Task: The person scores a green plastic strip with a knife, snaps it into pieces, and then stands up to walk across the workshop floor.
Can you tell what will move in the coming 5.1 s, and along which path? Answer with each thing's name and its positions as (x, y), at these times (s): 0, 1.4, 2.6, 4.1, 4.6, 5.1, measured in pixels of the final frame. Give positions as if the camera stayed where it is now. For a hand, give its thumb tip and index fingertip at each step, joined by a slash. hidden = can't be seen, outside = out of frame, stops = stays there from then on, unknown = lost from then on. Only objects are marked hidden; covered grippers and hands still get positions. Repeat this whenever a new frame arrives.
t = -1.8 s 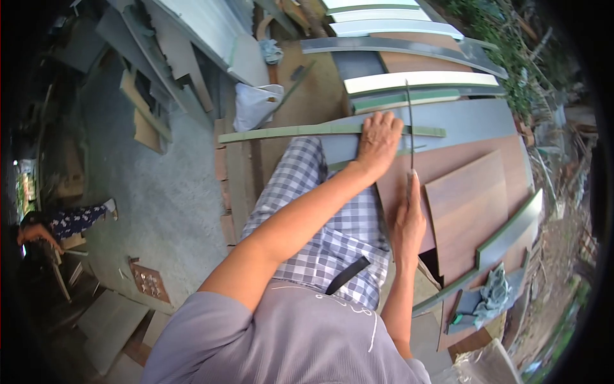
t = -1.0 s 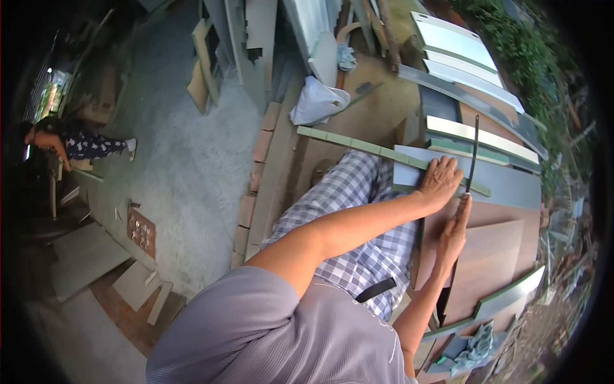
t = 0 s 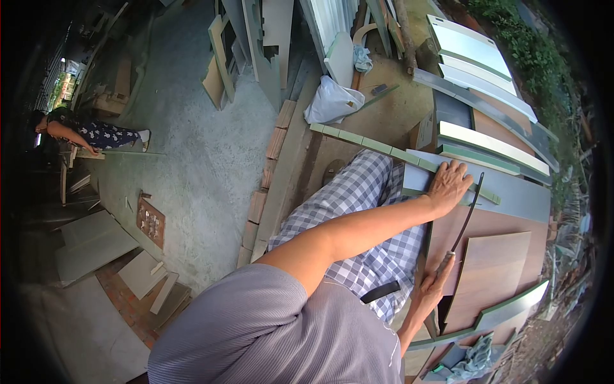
long green strip: (410, 158) (444, 177) (467, 188) (478, 201) (483, 198) (491, 195)
long knife with wrapped handle: (461, 233) (473, 251) (462, 216) (475, 225) (465, 218) (464, 205)
left hand: (460, 186)/(464, 181) (376, 169)/(377, 151) (395, 179)/(397, 164) (413, 188)/(411, 175) (419, 186)/(421, 170) (432, 182)/(434, 170)
right hand: (436, 275)/(454, 258) (438, 286)/(462, 278) (439, 258)/(457, 247) (445, 263)/(459, 256) (442, 261)/(458, 251) (441, 254)/(460, 236)

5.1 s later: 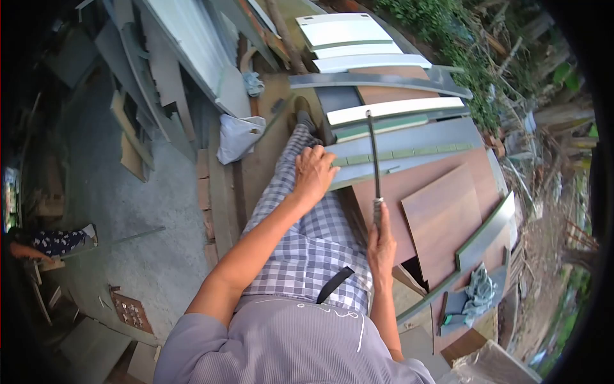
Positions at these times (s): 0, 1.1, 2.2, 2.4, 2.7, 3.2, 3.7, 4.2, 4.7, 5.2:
long green strip: (399, 154) (398, 151) (396, 152) (396, 151) (394, 152) (395, 152) (396, 150) (394, 149) (394, 149) (388, 145)
long knife with wrapped handle: (376, 175) (362, 191) (367, 206) (362, 193) (362, 192) (359, 181) (357, 173) (356, 174) (361, 187) (365, 200)
left hand: (336, 170)/(333, 159) (345, 171)/(346, 162) (344, 172)/(343, 163) (344, 174)/(344, 165) (344, 174)/(343, 164) (343, 174)/(342, 164) (343, 175)/(341, 165) (344, 176)/(341, 166) (343, 176)/(340, 164) (342, 171)/(337, 161)
right hand: (375, 227)/(385, 204) (367, 246)/(372, 221) (374, 256)/(375, 232) (371, 246)/(373, 220) (373, 244)/(373, 218) (373, 231)/(371, 207) (372, 227)/(370, 202) (371, 225)/(370, 201) (375, 237)/(375, 212) (377, 248)/(377, 226)

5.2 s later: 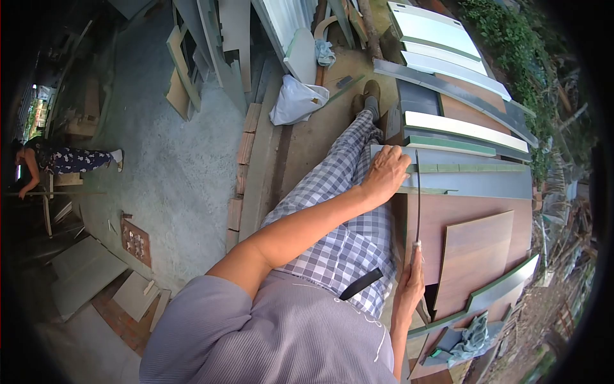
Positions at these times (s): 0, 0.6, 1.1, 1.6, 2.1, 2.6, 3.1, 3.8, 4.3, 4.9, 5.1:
long green strip: (459, 168) (463, 168) (464, 184) (452, 172) (446, 173) (444, 171) (443, 170) (446, 180) (440, 179) (441, 160) (440, 167)
long knife with wrapped handle: (418, 213) (418, 216) (417, 201) (406, 200) (425, 215) (410, 215) (410, 216) (435, 223) (428, 214) (426, 205) (425, 202)
left hand: (406, 176)/(405, 165) (406, 176)/(405, 164) (404, 188)/(405, 176) (389, 175)/(390, 164) (385, 179)/(388, 159) (405, 176)/(407, 165) (403, 177)/(406, 166) (408, 183)/(415, 166) (421, 182)/(426, 171) (419, 169)/(422, 159) (417, 171)/(420, 161)
right hand: (412, 265)/(421, 244) (412, 267)/(422, 244) (411, 258)/(419, 236) (398, 261)/(412, 238) (413, 268)/(429, 247) (401, 269)/(415, 247) (401, 268)/(415, 246) (414, 272)/(433, 254) (409, 267)/(426, 245) (411, 258)/(425, 234) (410, 256)/(425, 230)

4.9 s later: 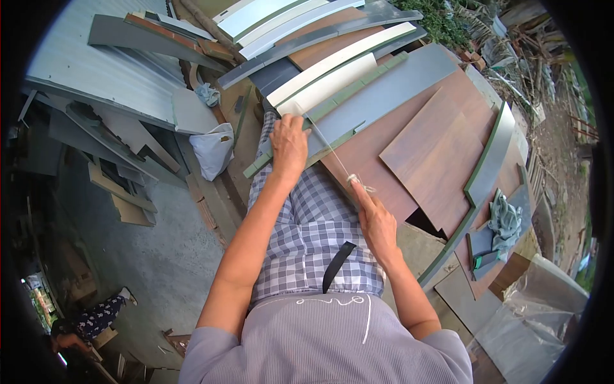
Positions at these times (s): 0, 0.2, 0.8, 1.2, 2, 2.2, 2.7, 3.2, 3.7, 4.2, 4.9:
long green strip: (321, 109) (327, 115) (332, 118) (337, 120) (337, 126) (339, 126) (338, 127) (319, 131) (320, 131) (321, 132) (288, 141)
long knife with wrapped handle: (338, 157) (332, 156) (328, 143) (359, 204) (366, 169) (357, 150) (364, 181) (383, 165) (370, 156) (373, 170) (373, 150)
left hand: (310, 133)/(304, 124) (310, 137)/(304, 126) (312, 139)/(307, 130) (315, 141)/(311, 128) (335, 134)/(330, 126) (335, 135)/(331, 127) (333, 136)/(331, 125) (314, 144)/(310, 126) (343, 130)/(339, 117) (343, 131)/(340, 118) (331, 128)/(324, 113)
right hand: (364, 211)/(355, 182) (361, 209)/(350, 180) (355, 197)/(346, 167) (382, 251)/(381, 224) (381, 223)/(382, 193) (372, 205)/(371, 173) (382, 234)/(380, 206) (393, 222)/(397, 195) (384, 211)/(385, 181) (387, 220)/(385, 191) (387, 208)/(389, 179)

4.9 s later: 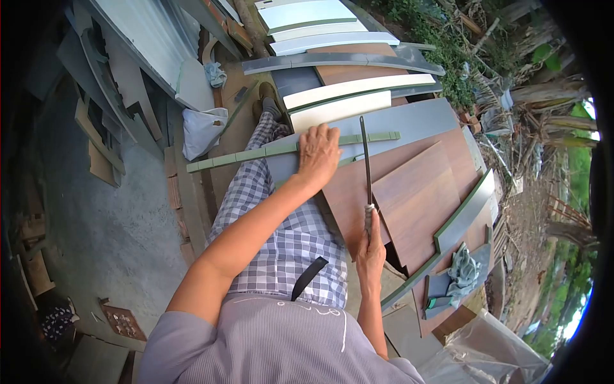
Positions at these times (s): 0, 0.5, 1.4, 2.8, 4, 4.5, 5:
long green strip: (293, 147) (294, 148) (299, 145) (407, 169) stops
long knife with wrapped handle: (368, 180) (357, 136) (424, 190) (444, 200) (384, 372) hidden hidden
left hand: (337, 148)/(336, 132) (345, 145)/(344, 138) (265, 167)/(257, 136) (392, 224)/(398, 207) (197, 330)/(203, 302) (152, 277)/(159, 267) (158, 250)/(171, 243)
right hand: (366, 234)/(376, 209) (363, 193)/(368, 166) (413, 238)/(432, 222) (431, 233)/(451, 221) (275, 215)/(268, 189) (230, 200)/(213, 180) (149, 274)/(152, 261)

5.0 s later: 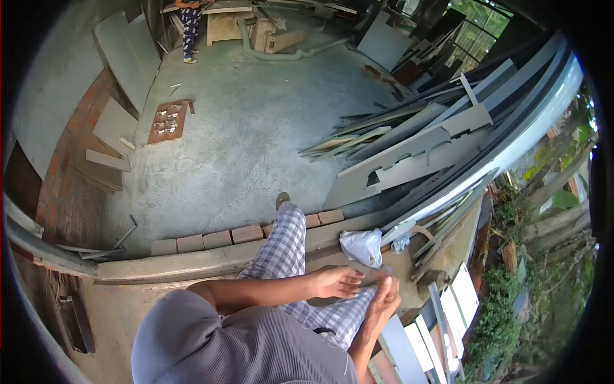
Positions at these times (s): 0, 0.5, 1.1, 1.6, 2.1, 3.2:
left hand: (355, 265)/(359, 275) (242, 190)/(252, 192) (388, 259)/(385, 267) (334, 202)/(328, 204) (326, 179)/(318, 184) (280, 59)/(274, 52)
right hand: (378, 279)/(370, 273) (365, 289)/(381, 274) (376, 271)/(387, 265) (398, 211)/(400, 207) (390, 212)/(390, 209) (323, 70)/(327, 67)

